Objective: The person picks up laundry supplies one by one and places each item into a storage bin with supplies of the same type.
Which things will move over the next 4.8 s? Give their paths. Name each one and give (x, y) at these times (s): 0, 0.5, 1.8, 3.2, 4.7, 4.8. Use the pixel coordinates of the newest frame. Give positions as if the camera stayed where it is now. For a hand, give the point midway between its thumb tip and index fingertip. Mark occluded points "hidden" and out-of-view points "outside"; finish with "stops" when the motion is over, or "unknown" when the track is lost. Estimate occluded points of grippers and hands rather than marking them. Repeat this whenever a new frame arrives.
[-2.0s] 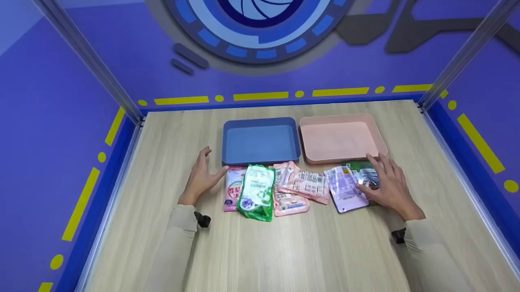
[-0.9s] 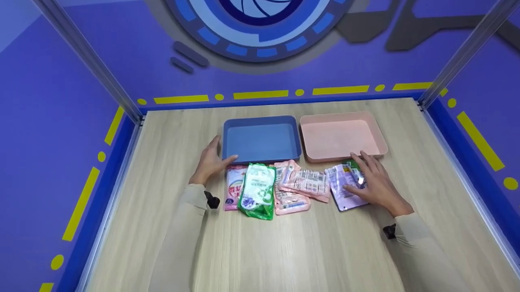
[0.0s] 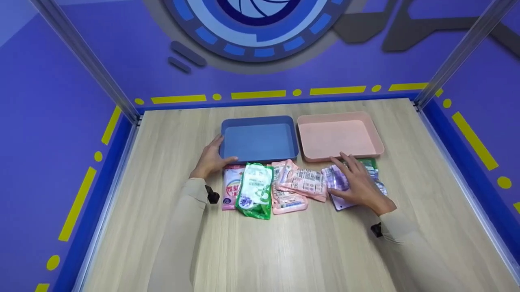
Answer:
right hand: (332, 177) (324, 179) (309, 187) stops

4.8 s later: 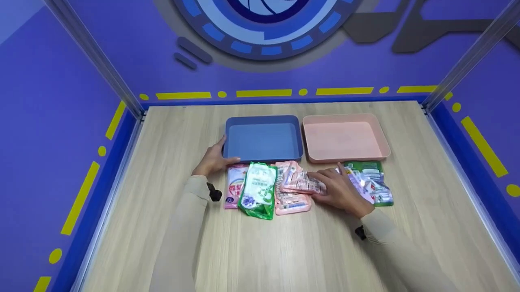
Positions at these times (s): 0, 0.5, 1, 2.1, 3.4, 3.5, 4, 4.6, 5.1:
peach-pink detergent pouch: (304, 182) (305, 181) (305, 181) (303, 181) (303, 174) (302, 173) (302, 169) (300, 164) (297, 160)
right hand: (312, 187) (314, 187) (317, 191) (315, 189) (315, 185) (315, 184) (316, 180) (314, 174) (311, 169)

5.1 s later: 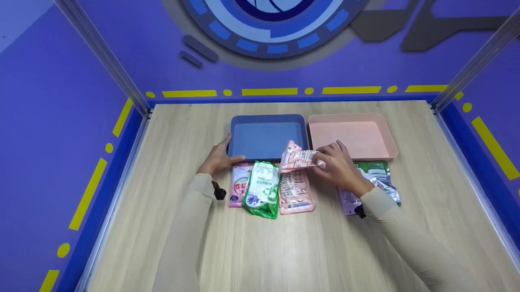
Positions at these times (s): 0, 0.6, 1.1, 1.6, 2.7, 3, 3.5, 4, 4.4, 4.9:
peach-pink detergent pouch: (301, 159) (297, 153) (296, 150) (296, 150) (289, 142) (286, 141) (279, 138) (275, 136) (272, 136) (271, 139)
right hand: (315, 168) (310, 159) (310, 157) (309, 157) (302, 149) (298, 147) (291, 144) (286, 141) (282, 141) (281, 144)

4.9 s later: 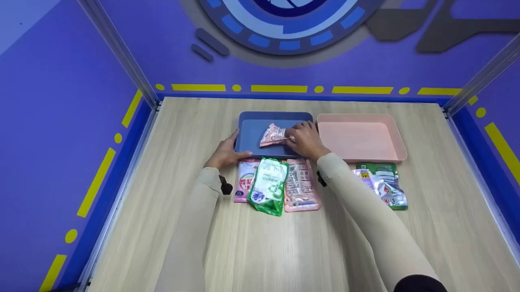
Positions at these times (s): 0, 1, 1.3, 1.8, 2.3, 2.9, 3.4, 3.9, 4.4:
right hand: (289, 141) (286, 141) (286, 142) (286, 142) (288, 143) (288, 145) (287, 148) (283, 152) (280, 157)

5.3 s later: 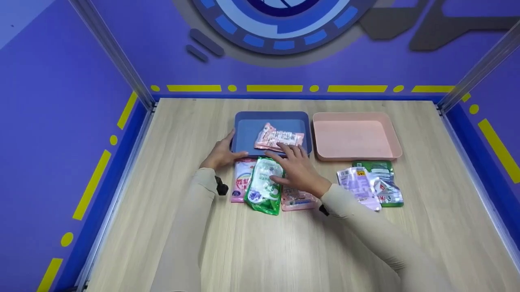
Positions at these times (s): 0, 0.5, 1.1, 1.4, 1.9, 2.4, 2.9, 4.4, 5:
right hand: (270, 168) (266, 170) (264, 176) (264, 180) (259, 185) (254, 188) (254, 190) (256, 194) (257, 194)

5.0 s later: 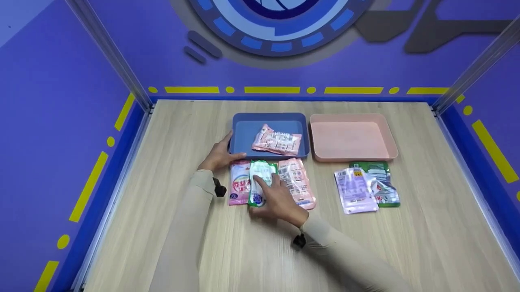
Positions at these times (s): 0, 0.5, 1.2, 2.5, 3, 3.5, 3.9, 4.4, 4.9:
green and white detergent pouch: (262, 186) (261, 186) (262, 186) (262, 183) (262, 181) (265, 179) (267, 180) (269, 180) (274, 175)
right hand: (255, 195) (254, 196) (251, 202) (254, 199) (255, 198) (259, 197) (261, 198) (266, 200) (271, 196)

